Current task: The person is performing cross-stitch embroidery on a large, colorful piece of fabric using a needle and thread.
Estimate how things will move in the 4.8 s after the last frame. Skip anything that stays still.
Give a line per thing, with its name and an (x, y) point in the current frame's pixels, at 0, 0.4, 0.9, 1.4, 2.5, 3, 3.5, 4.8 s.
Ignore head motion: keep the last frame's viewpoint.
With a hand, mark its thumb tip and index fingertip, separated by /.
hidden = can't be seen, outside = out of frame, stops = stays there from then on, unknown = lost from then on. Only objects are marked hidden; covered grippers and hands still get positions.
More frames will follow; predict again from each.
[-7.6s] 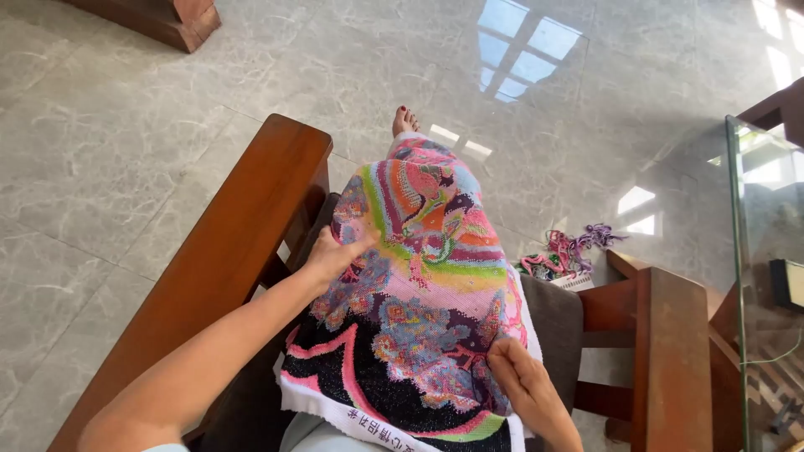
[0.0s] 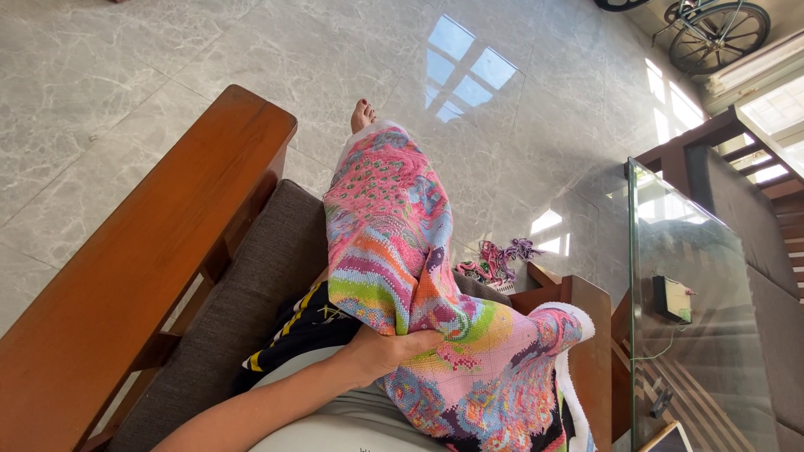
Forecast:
colorful cross-stitch fabric: (421, 289) (421, 286) (411, 277) (400, 272) (401, 282) stops
needle with dark thread: hidden hidden hidden hidden (528, 354) (583, 348) (572, 327) (446, 348)
left hand: (444, 337)/(446, 306) (439, 338)/(442, 312) (419, 332)/(425, 293) (406, 335)/(420, 303) (430, 347)/(434, 341) (428, 354)/(432, 331) (429, 354)/(435, 332) (433, 349)/(437, 320)

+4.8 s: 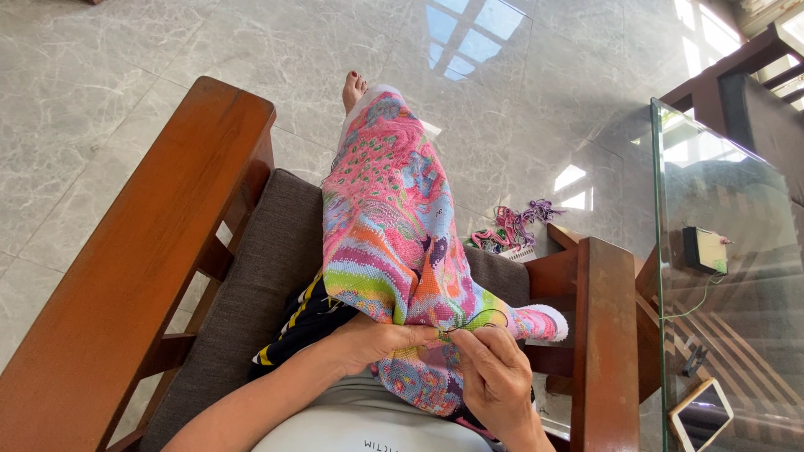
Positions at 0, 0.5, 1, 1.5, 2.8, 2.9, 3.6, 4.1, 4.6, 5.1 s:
needle with dark thread: (452, 331) (449, 331) (453, 335) (452, 333) hidden hidden (447, 349) stops
left hand: (439, 333)/(444, 301) (440, 332)/(447, 311) (444, 342)/(450, 330) (449, 348)/(451, 325) (444, 349)/(444, 329) (442, 345)/(443, 325) (443, 345)/(450, 321) (443, 346)/(446, 329) (440, 337)/(445, 323) (441, 340)/(444, 336)
right hand: (463, 343)/(457, 332) (458, 340)/(452, 334) (459, 338)/(462, 330) (455, 348)/(451, 336) (522, 428)/(520, 421) (544, 440)/(542, 433) (465, 346)/(459, 332) (467, 351)/(458, 336) (458, 343)/(455, 339) (453, 344)/(451, 342)

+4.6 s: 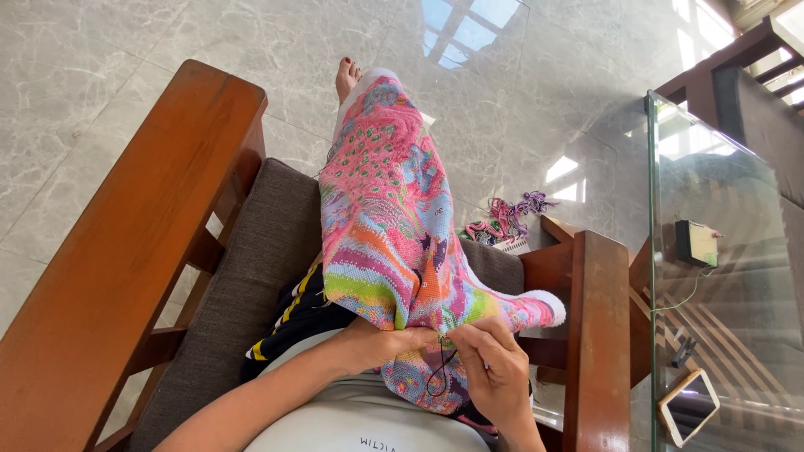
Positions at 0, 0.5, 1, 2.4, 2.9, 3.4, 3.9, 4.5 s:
needle with dark thread: (443, 347) (441, 346) (450, 352) (495, 331) (449, 324) stops
left hand: (438, 332)/(443, 317) (439, 335)/(441, 331) (448, 346)/(443, 354) (439, 339)/(444, 327) (445, 328)/(448, 301) (444, 331)/(445, 308) (444, 329)/(447, 306) (444, 330)/(444, 327)
right hand: (456, 338)/(453, 334) (451, 339)/(450, 337) (462, 339)/(460, 334) (515, 353)/(512, 351) (464, 342)/(459, 330) stops

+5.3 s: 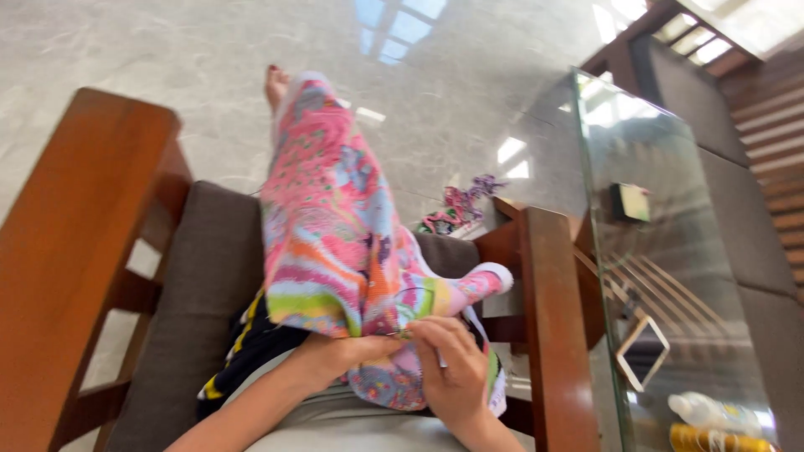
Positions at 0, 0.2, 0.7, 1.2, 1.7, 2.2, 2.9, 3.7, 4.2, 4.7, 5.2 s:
left hand: (403, 344)/(403, 313) (399, 346)/(402, 319) (403, 334)/(401, 303) (402, 333)/(401, 300) (401, 335)/(408, 309) (402, 335)/(406, 308) (403, 335)/(405, 309) (400, 312)/(396, 300) (396, 307)/(395, 307) (398, 308)/(407, 306) (388, 317)/(389, 317)
right hand: (419, 333)/(413, 327) (414, 339)/(409, 329) (438, 403)/(421, 413) unknown

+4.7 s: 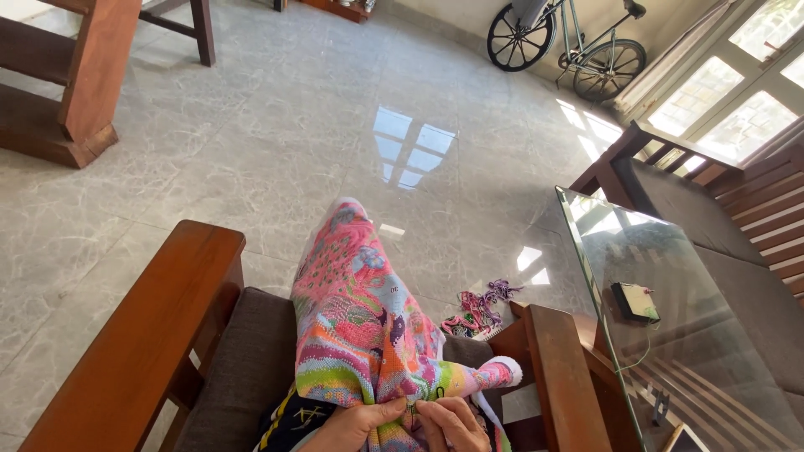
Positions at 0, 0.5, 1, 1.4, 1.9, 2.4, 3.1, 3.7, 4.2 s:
left hand: (406, 388)/(415, 390) (399, 401)/(400, 403) (392, 400)/(395, 396) (391, 402)/(396, 388) (394, 405)/(398, 414) (399, 404)/(397, 416) (398, 408)/(407, 404) (399, 414)/(408, 421) (408, 431)/(415, 402)

